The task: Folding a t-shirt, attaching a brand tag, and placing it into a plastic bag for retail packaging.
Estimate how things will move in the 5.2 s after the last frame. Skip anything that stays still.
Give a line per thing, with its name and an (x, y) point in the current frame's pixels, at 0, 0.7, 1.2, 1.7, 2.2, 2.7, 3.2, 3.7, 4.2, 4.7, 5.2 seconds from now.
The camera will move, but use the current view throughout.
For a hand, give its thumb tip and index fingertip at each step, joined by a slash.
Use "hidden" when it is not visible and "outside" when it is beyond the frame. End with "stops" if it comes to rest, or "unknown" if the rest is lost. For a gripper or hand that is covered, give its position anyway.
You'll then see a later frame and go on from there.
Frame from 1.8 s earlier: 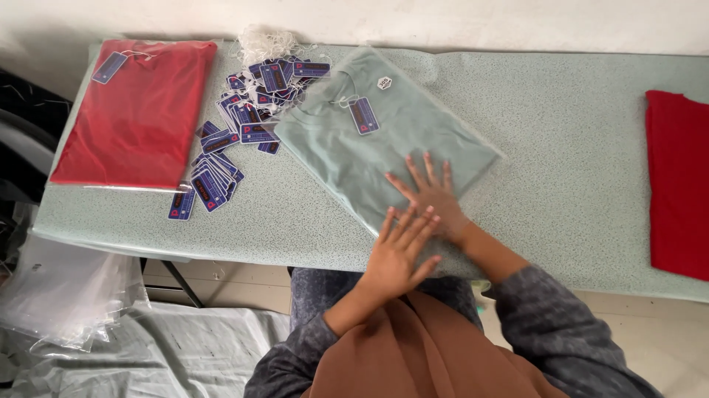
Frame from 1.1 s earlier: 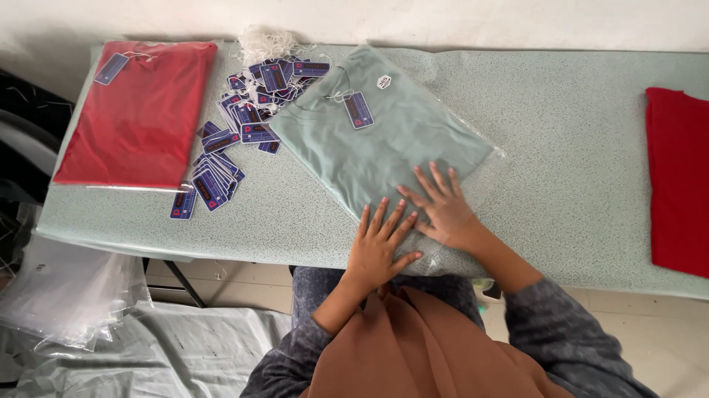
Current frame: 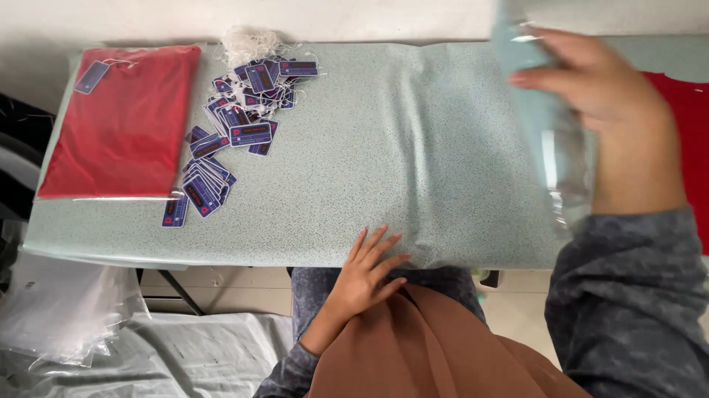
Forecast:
mint green t-shirt in clear plastic bag: (541, 116) (408, 131) (412, 134) (412, 136) (410, 135) (412, 132) stops
left hand: (405, 278)/(408, 256) (345, 254)/(347, 225) (347, 226)/(350, 224) (343, 220)/(346, 221) (341, 211)/(334, 217) (345, 212)/(335, 214) (417, 230)/(393, 202) (367, 234)/(340, 206) (404, 222)/(401, 208) (290, 241)/(287, 228) (274, 255)/(269, 246)
right hand: (513, 84)/(511, 36) (456, 235)/(447, 214) (482, 226)/(480, 222) (489, 216)/(488, 216) (487, 203)/(493, 201) (412, 211)/(407, 209) (407, 218)/(409, 203) (491, 202)/(490, 202) (427, 212)/(425, 206) (443, 207)/(452, 181) (356, 217)/(340, 195)

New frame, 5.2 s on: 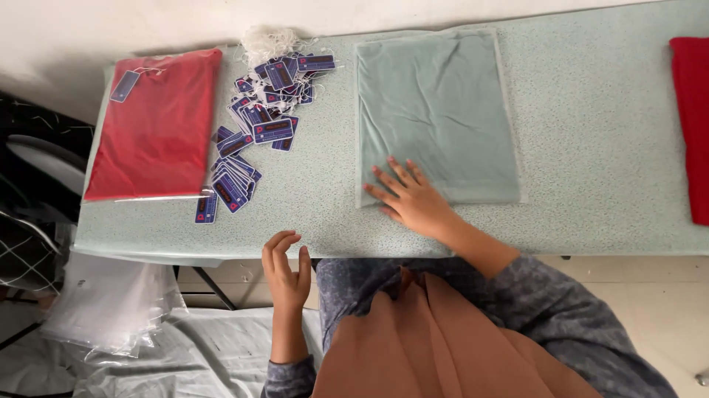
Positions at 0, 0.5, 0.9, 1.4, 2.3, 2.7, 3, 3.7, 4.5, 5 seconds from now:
mint green t-shirt in clear plastic bag: (435, 117) (461, 68) (445, 135) (438, 145) (416, 134) (423, 119) (411, 150) (405, 199) (380, 263) (171, 151)
left hand: (301, 246)/(297, 238) (301, 254)/(300, 245) (356, 232)/(357, 224) (437, 207)/(409, 169) (372, 224)/(359, 214) (329, 217)/(307, 205) (334, 217)/(339, 204) (336, 250)/(339, 229) (253, 330)/(263, 298) (52, 241)/(51, 219)
right hand: (380, 207)/(363, 186) (534, 46)/(527, 38) (544, 188)/(519, 178) (488, 215)/(494, 172) (389, 46)/(386, 41) outside (432, 39)/(433, 0) (507, 223)/(494, 230) (444, 220)/(437, 176) (186, 86)/(167, 14)

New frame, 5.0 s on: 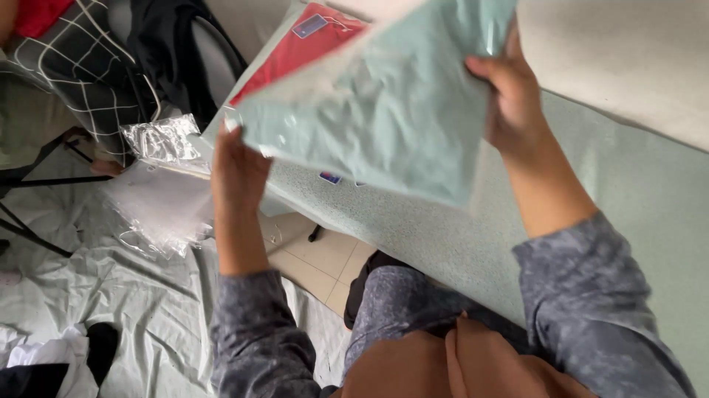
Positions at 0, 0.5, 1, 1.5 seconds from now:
mint green t-shirt in clear plastic bag: (388, 105) (314, 69) (318, 61) (328, 59)
left hand: (241, 126)/(246, 107) (232, 104)/(213, 98) (311, 104)/(266, 97) (315, 104)/(272, 93)
right hand: (468, 61)/outside (361, 98)/(381, 71) (377, 122)/(386, 97) (545, 260)/(534, 230)

